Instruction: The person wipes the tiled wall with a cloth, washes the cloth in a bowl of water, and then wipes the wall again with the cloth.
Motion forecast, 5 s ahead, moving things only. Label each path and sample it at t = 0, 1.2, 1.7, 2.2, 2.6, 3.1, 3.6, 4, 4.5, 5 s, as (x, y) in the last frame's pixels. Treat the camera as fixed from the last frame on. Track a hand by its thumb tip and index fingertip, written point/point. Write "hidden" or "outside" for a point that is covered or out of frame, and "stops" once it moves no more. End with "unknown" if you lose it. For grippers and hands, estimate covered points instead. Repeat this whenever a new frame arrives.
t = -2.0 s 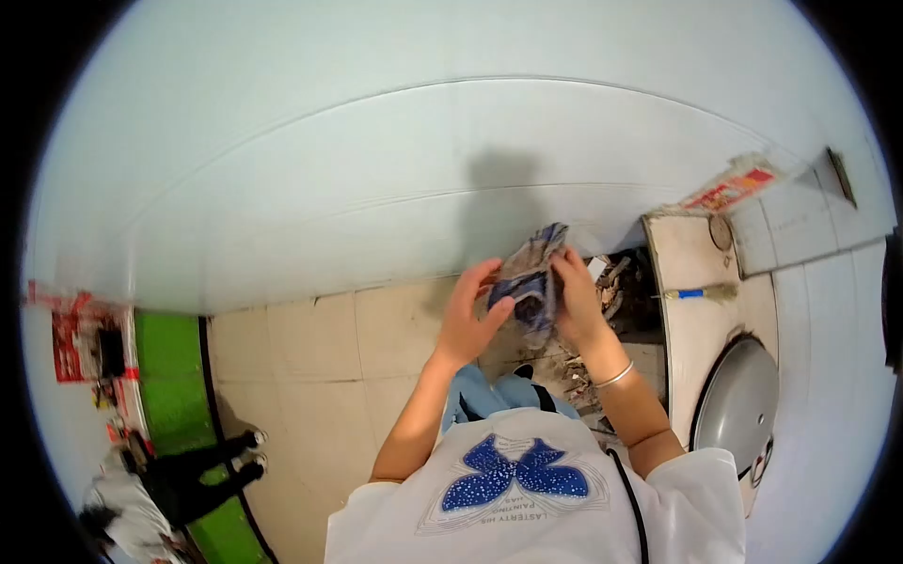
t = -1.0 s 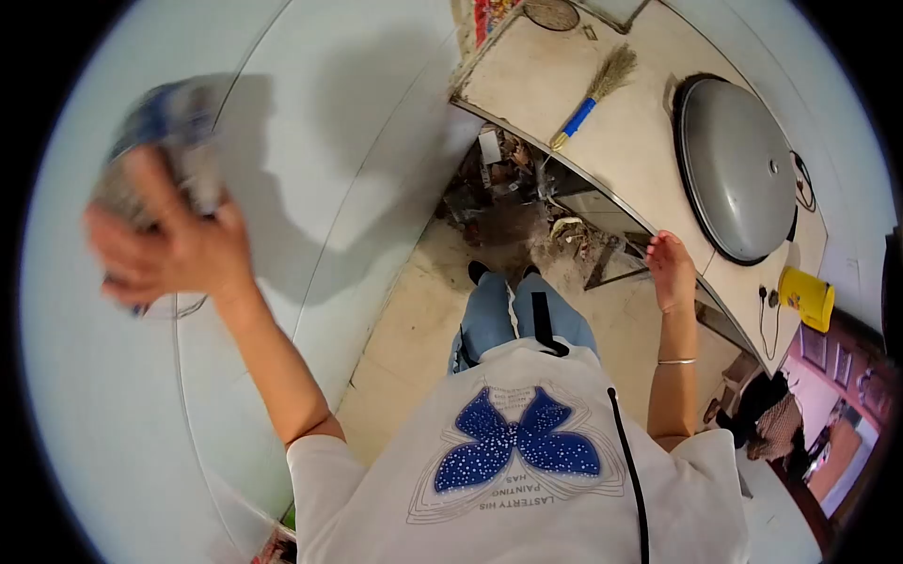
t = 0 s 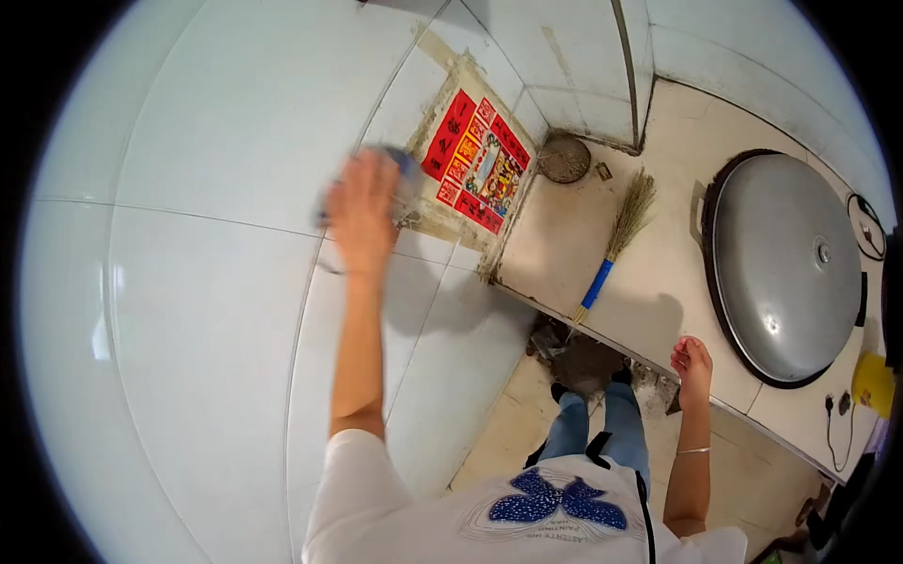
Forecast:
blue and grey cloth: (375, 183) (501, 72) (522, 118) (504, 74) (532, 125) (507, 102) (531, 120) (550, 135) (560, 286) (344, 296)
left hand: (370, 202)/(386, 162) (509, 76)/(514, 64) (530, 124)/(532, 116) (514, 81)/(517, 72) (544, 126)/(542, 118) (515, 110)/(519, 102) (542, 127)/(539, 120) (547, 147)/(545, 134) (554, 286)/(558, 269) (288, 399)/(263, 393)
right hand: (690, 337)/(683, 338) (703, 396)/(696, 397) (706, 403)/(700, 403) (705, 385)/(700, 386) (703, 398)/(697, 398) (713, 395)/(707, 396) (712, 401)/(706, 401) (710, 396)/(704, 396) (626, 344)/(632, 313) (358, 324)/(361, 286)

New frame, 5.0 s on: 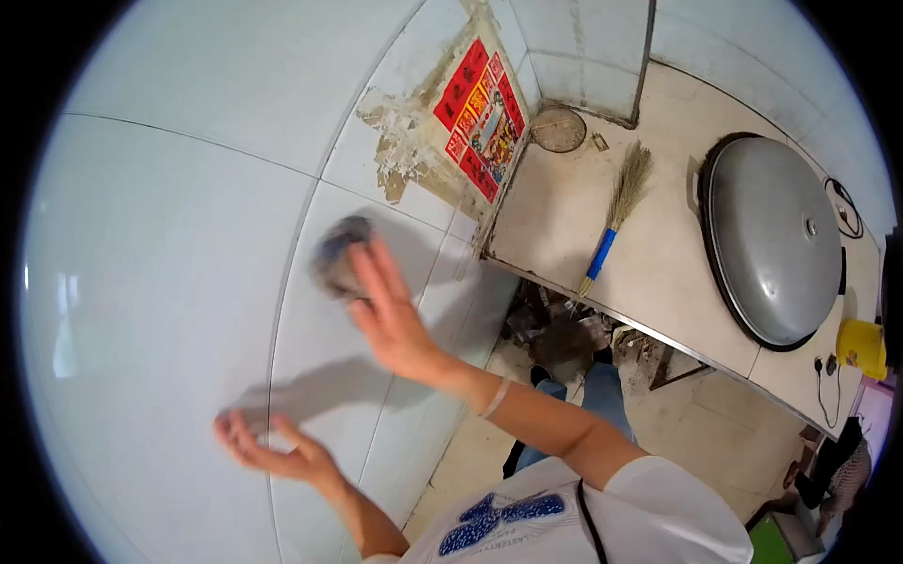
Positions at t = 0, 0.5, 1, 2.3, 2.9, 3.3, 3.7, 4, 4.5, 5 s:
blue and grey cloth: (344, 261) (443, 289) (558, 350) outside outside outside outside outside hidden outside
left hand: (274, 412)/(237, 406) (250, 434)/(212, 434) (270, 428)/(231, 431) outside outside outside outside outside unknown
right hand: (362, 299)/(368, 246) (435, 278)/(456, 267) (582, 331)/(558, 329) outside outside outside outside outside outside outside

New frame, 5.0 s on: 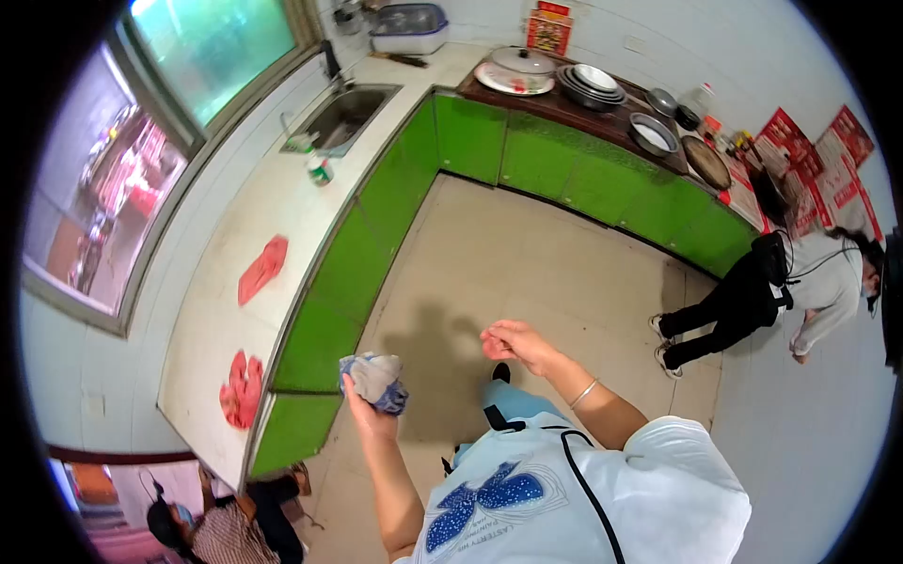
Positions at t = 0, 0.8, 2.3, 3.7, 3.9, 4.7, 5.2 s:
blue and grey cloth: (374, 382) (577, 159) (650, 142) (656, 118) (653, 117) (655, 118) (676, 126)
left hand: (346, 370)/(368, 353) (563, 141)/(564, 133) (649, 144)/(652, 135) (649, 109)/(648, 117) (646, 110)/(649, 118) (654, 107)/(655, 114) (674, 121)/(677, 123)
right hand: (491, 325)/(484, 333) (600, 177)/(592, 176) (654, 145)/(655, 137) (662, 115)/(663, 118) (659, 110)/(658, 114) (661, 114)/(655, 116) (681, 129)/(682, 134)

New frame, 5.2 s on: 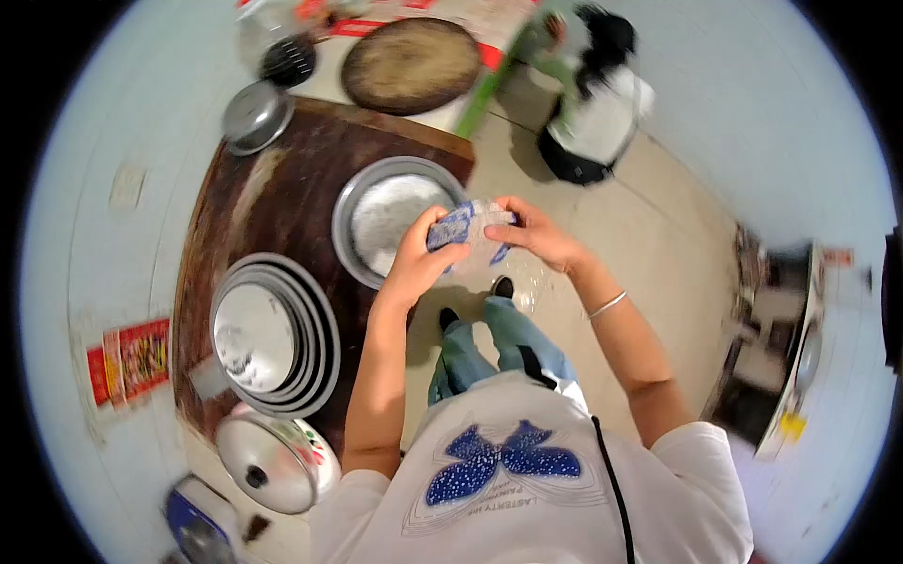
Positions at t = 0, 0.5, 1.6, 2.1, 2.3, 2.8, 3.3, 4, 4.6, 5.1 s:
blue and grey cloth: (470, 231) (676, 328) (673, 250) (739, 224) (736, 212) (757, 184) (829, 174) (819, 203) (817, 211) (842, 220)
left hand: (464, 243)/(457, 219) (668, 323)/(672, 312) (674, 249)/(676, 242) (740, 222)/(740, 217) (740, 206)/(738, 200) (759, 180)/(758, 173) (828, 165)/(832, 169) (819, 200)/(820, 205) (817, 209)/(818, 212) (842, 215)/(844, 221)
right hand: (489, 228)/(485, 211) (698, 354)/(694, 350) (697, 439)/(691, 436) (721, 408)/(714, 406) (741, 386)/(736, 382) (781, 311)/(777, 309) (786, 290)/(782, 289) (793, 306)/(790, 305) stops

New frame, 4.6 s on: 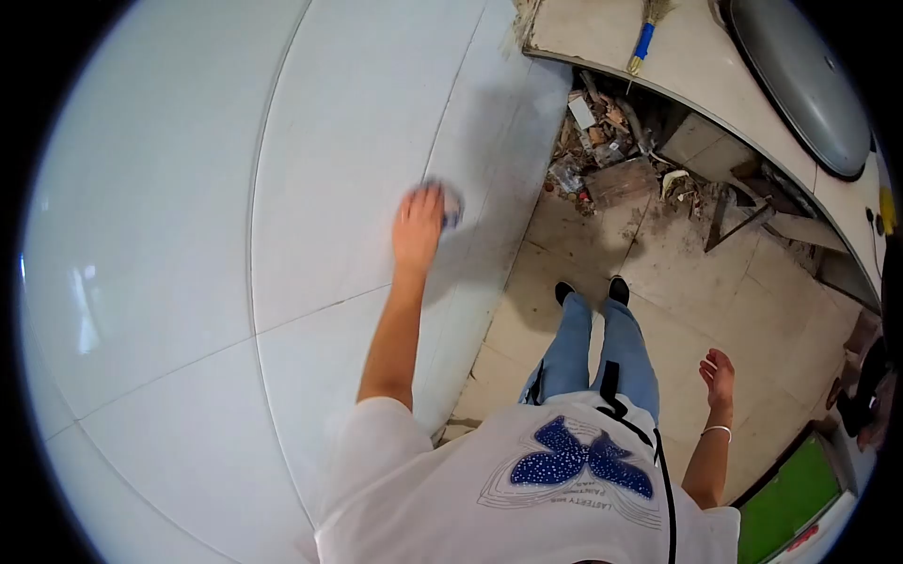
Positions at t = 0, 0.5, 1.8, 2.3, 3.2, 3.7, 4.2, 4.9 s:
blue and grey cloth: (436, 206) (365, 116) (373, 79) (362, 170) (387, 119) (461, 102) (494, 122) outside
left hand: (431, 210)/(436, 189) (341, 139)/(354, 106) (242, 321)/(221, 310) (236, 324)/(212, 306) (235, 313)/(212, 288) (242, 299)/(216, 284) (247, 279)/(220, 263) (248, 279)/(222, 260)
right hand: (718, 349)/(712, 346) (732, 342)/(724, 338) (349, 111)/(363, 67) (344, 213)/(345, 171) (370, 149)/(379, 109) (446, 106)/(466, 87) (492, 102)/(504, 104) outside

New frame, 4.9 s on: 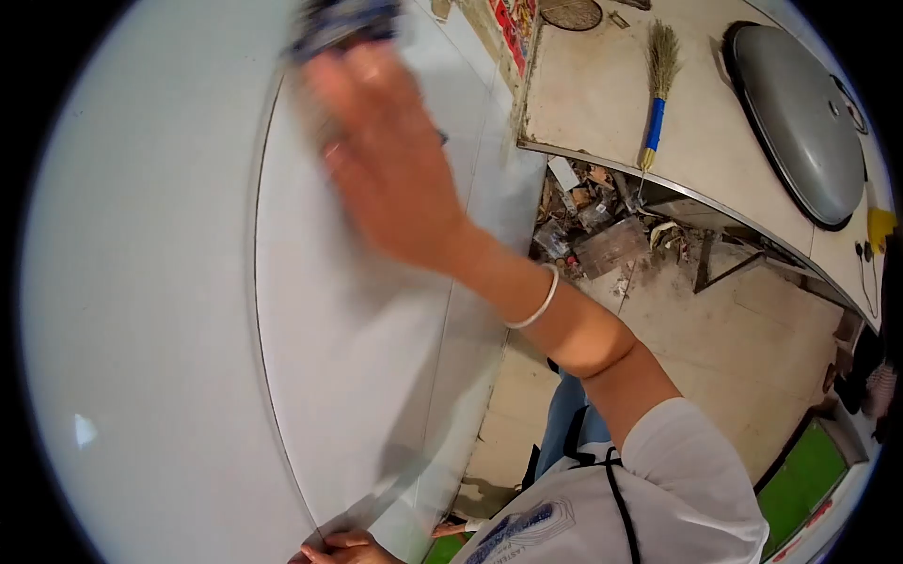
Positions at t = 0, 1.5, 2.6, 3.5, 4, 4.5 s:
left hand: (325, 543)/(301, 547) (270, 519)/(223, 526) (276, 510)/(223, 534) (282, 506)/(237, 516) (279, 505)/(234, 505) (282, 508)/(234, 508)

